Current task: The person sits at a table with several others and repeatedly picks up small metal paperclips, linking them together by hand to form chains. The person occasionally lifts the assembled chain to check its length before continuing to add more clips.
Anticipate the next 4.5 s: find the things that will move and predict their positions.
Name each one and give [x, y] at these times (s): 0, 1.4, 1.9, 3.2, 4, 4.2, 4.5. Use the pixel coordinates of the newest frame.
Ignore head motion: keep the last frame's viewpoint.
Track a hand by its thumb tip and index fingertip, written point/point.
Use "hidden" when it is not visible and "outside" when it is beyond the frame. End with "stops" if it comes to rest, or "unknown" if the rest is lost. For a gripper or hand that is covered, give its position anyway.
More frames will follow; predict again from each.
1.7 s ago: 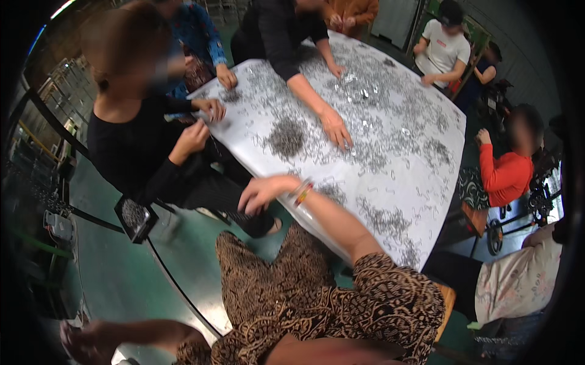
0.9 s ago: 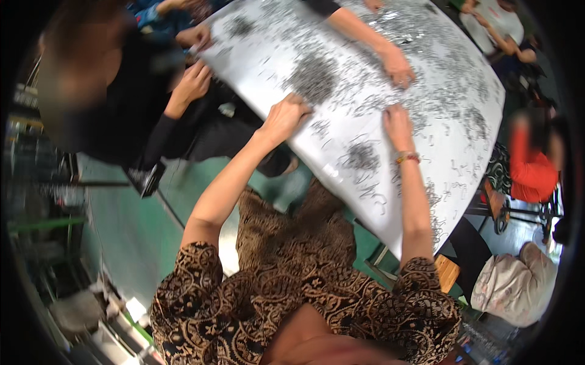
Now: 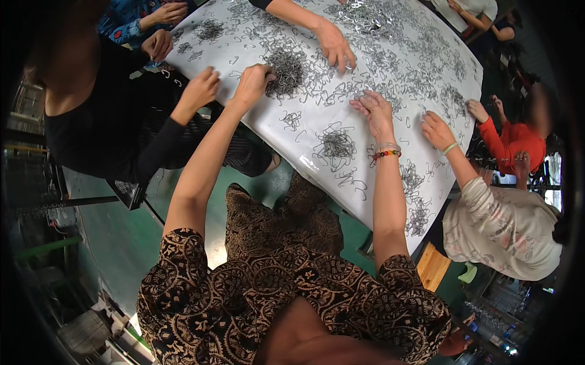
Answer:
chain of small metal clips: hidden [270, 136] [252, 147] [298, 139] [270, 148] [275, 152] [279, 144]
left hand: [271, 77]/[269, 75] [268, 130]/[274, 132] [248, 141]/[252, 142] [287, 132]/[290, 129] [268, 147]/[272, 146] [271, 151]/[273, 148] [276, 143]/[277, 138]
right hand: [362, 97]/[360, 92] [360, 94]/[356, 93] [357, 98]/[354, 97] [319, 140]/[315, 137] [347, 95]/[348, 92] [348, 99]/[346, 97] [307, 139]/[304, 136]

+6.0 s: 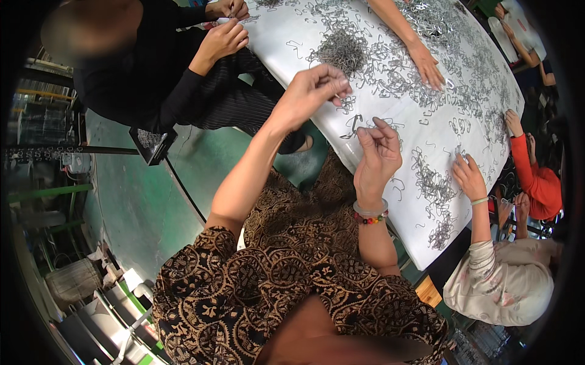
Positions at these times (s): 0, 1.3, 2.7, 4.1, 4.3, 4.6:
chain of small metal clips: [356, 128] [310, 115] [320, 164] [316, 160] [317, 155] [318, 148]
left hand: [345, 83]/[345, 87] [304, 116]/[306, 113] [317, 91]/[315, 89] [335, 48]/[341, 33] [349, 75]/[351, 73] [337, 73]/[336, 71]
right hand: [360, 130]/[373, 119] [384, 104]/[386, 97] [326, 168]/[327, 166] [322, 162]/[326, 160] unknown

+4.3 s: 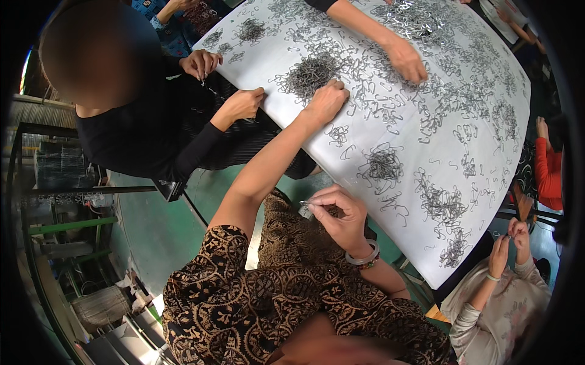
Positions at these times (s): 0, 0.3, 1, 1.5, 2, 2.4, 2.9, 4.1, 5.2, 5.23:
chain of small metal clips: [307, 199] [308, 192] [321, 182] [312, 175] [332, 171] [323, 181] [316, 191] [327, 176] [310, 168] [310, 168]
left hand: [342, 100]/[344, 97] [326, 103]/[326, 101] [315, 176]/[318, 173] [309, 176]/[310, 171] [327, 178]/[328, 169] [297, 115]/[297, 109] [294, 80]/[296, 74] [320, 180]/[319, 172] [304, 170]/[307, 166] [304, 169]/[307, 165]

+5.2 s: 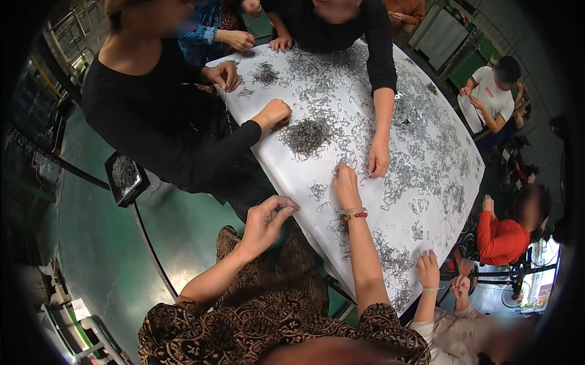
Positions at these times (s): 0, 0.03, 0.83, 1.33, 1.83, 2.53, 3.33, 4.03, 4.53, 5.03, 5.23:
chain of small metal clips: [297, 209] [297, 209] [293, 208] [301, 213] [295, 223] [289, 238] [295, 249] [297, 251] [304, 245] [302, 240] [296, 239]
left hand: [292, 210]/[294, 207] [292, 209]/[294, 206] [289, 209]/[290, 206] [294, 219]/[294, 213] [305, 156]/[301, 155] [308, 174]/[309, 173] [337, 223]/[336, 223] [317, 200]/[315, 199] [288, 147]/[290, 145] [300, 141]/[301, 136] [290, 146]/[292, 140]
right hand: [333, 175]/[336, 170] [333, 175]/[336, 169] [331, 186]/[331, 185] [305, 217]/[307, 216] [299, 225]/[302, 222] [296, 241]/[300, 239] [302, 253]/[305, 249] [299, 253]/[304, 249] [308, 248]/[311, 246] [305, 244]/[308, 242] [302, 243]/[307, 241]

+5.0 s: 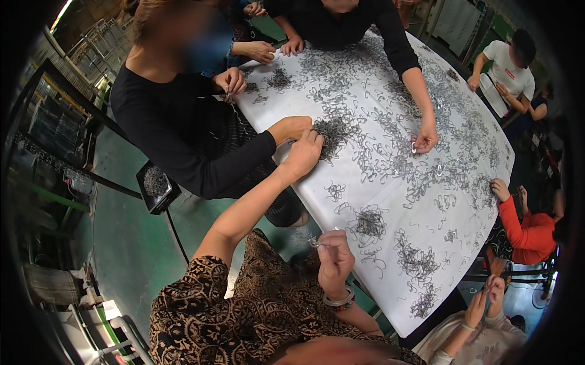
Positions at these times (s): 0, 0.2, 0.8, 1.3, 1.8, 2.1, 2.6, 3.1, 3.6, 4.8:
chain of small metal clips: [314, 242] [309, 241] [323, 236] [316, 230] [321, 225] [309, 218] [302, 215] [321, 224] [306, 230] [313, 223]
left hand: [317, 145]/[318, 141] [308, 151]/[309, 146] [314, 205]/[316, 203] [309, 219]/[313, 216] [312, 218]/[314, 214] [304, 216]/[305, 214] [302, 216]/[303, 212] [317, 228]/[316, 221] [299, 171]/[302, 165] [309, 225]/[309, 218]
right hand: [317, 246]/[320, 244] [315, 245]/[319, 243] [331, 237]/[330, 236] [324, 233]/[325, 233] [324, 231]/[326, 227] [375, 178]/[373, 171] [367, 180]/[364, 175] [326, 223]/[320, 203] [315, 231]/[314, 224] [317, 225]/[317, 220]

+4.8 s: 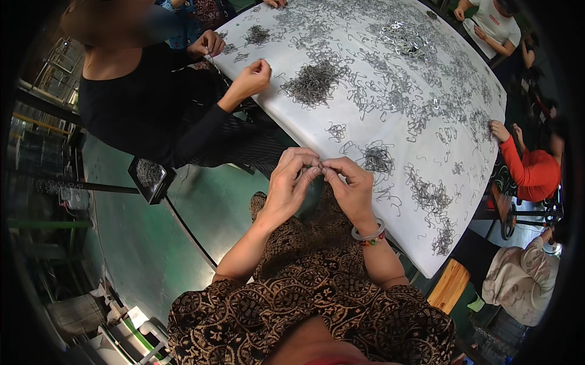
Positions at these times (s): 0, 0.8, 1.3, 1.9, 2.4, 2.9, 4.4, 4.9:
chain of small metal clips: [321, 167] [308, 165] [323, 160] [319, 169] [308, 174] [301, 181] [311, 153] [306, 161]
left hand: [317, 170]/[316, 163] [305, 167]/[307, 163] [317, 162]/[316, 156] [315, 173]/[315, 168] [296, 128]/[302, 118] [302, 83]/[298, 80] [300, 152]/[302, 150] [298, 156]/[300, 153]
right hand: [325, 169]/[324, 163] [360, 113]/[363, 114] [332, 160]/[321, 150] [324, 164]/[322, 161] [316, 174]/[310, 168] [308, 182]/[304, 174] [330, 150]/[326, 140] [384, 122]/[386, 121]

